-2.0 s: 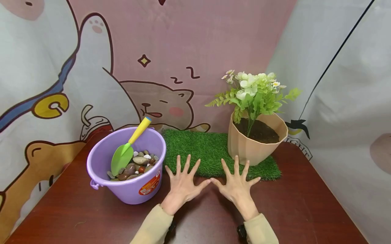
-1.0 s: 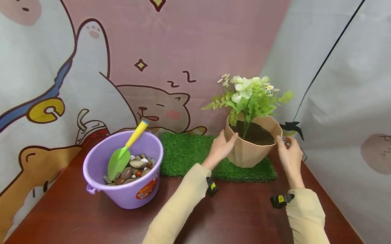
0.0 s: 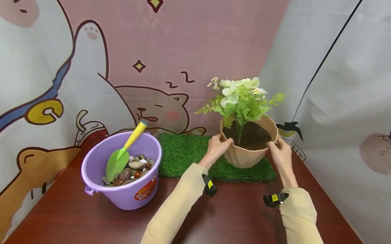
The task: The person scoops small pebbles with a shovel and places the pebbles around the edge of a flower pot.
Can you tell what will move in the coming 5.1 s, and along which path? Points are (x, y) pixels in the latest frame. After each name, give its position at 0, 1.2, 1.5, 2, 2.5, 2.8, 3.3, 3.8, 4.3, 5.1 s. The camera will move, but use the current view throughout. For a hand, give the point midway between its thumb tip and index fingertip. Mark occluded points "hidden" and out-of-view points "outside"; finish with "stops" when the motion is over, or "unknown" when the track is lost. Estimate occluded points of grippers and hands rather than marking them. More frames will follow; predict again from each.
beige flower pot with white flowers: (247, 140) (210, 142) stops
purple bucket of pebbles: (123, 170) (123, 170) (123, 170) (123, 170) (123, 170) (123, 170) (123, 170) (124, 170) (133, 173) (152, 178)
left hand: (235, 141) (198, 139) (198, 137) (195, 133) (183, 133) (154, 139) (90, 158) (91, 165) (99, 167) (116, 172)
right hand: (278, 137) (238, 134) (237, 132) (236, 132) (223, 130) (188, 137) (161, 147) (162, 148) (169, 151) (188, 157)

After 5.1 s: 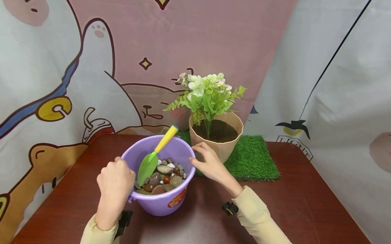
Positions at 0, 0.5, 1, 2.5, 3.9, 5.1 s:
purple bucket of pebbles: (159, 175) (171, 179) (182, 183) (205, 187) stops
green shovel with yellow handle: (156, 152) (156, 152) (156, 152) (196, 163) (220, 159) (219, 166)
left hand: (124, 168) (136, 172) (148, 177) (174, 164) stops
right hand: (195, 154) (206, 159) (218, 163) (212, 150) (227, 152) (226, 159)

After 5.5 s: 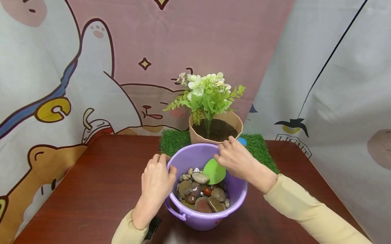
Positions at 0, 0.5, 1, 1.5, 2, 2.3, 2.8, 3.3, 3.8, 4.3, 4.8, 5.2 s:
green shovel with yellow handle: (221, 163) (221, 166) (215, 169) (210, 170) (224, 160) (237, 149) (249, 135) (245, 125) (238, 125) (239, 128) (243, 130) (247, 138)
pale grey-beige oval pebble: (200, 178) (197, 177) (187, 179) (180, 177) (191, 166) (206, 149) (220, 132) (220, 121) (220, 121) (218, 124) stops
right hand: (230, 159) (232, 161) (221, 166) (216, 169) (232, 158) (246, 148) (258, 135) (253, 126) (247, 127) (248, 129) (255, 131) (259, 138)

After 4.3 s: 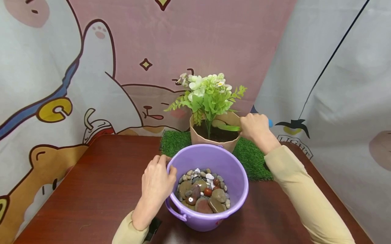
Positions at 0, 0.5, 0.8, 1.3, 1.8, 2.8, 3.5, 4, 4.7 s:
green shovel with yellow handle: (239, 128) (244, 130) (248, 139) (238, 150) (229, 165) (216, 174) (208, 173) (208, 171) (212, 170)
dark purplish-brown pebble: (194, 194) (194, 194) (194, 194) (194, 194) (194, 194) (192, 195) (183, 188) (182, 186) (185, 185)
right hand: (249, 130) (256, 131) (260, 138) (254, 149) (242, 160) (225, 167) (215, 171) (215, 171) (218, 169)

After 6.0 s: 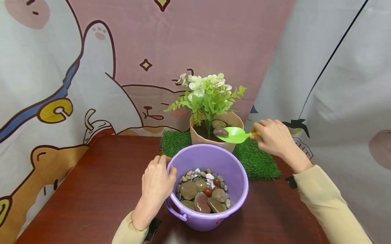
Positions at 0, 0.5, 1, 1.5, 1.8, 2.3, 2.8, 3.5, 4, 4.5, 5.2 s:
green shovel with yellow handle: (248, 135) (245, 127) (235, 124) (232, 123) (234, 121) (242, 126) (245, 134) (227, 155) (222, 167) (218, 171) (213, 176)
dark purplish-brown pebble: (221, 132) (220, 124) (215, 124) hidden hidden hidden hidden hidden hidden hidden hidden
right hand: (257, 135) (255, 127) (245, 123) (243, 125) (243, 122) (252, 127) (257, 134) (237, 151) (231, 164) (225, 167) (220, 173)

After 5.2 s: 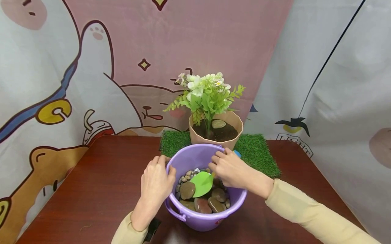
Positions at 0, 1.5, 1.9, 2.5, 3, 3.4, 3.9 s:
green shovel with yellow handle: (212, 176) (220, 170) (234, 158) (245, 142) (247, 134) (245, 129) (242, 127)
flat round brown pebble: (188, 190) (190, 184) (204, 166) (215, 141) (220, 130) (219, 125) (219, 123)
right hand: (219, 173) (226, 170) (243, 158) (254, 141) (257, 134) (254, 128) (250, 126)

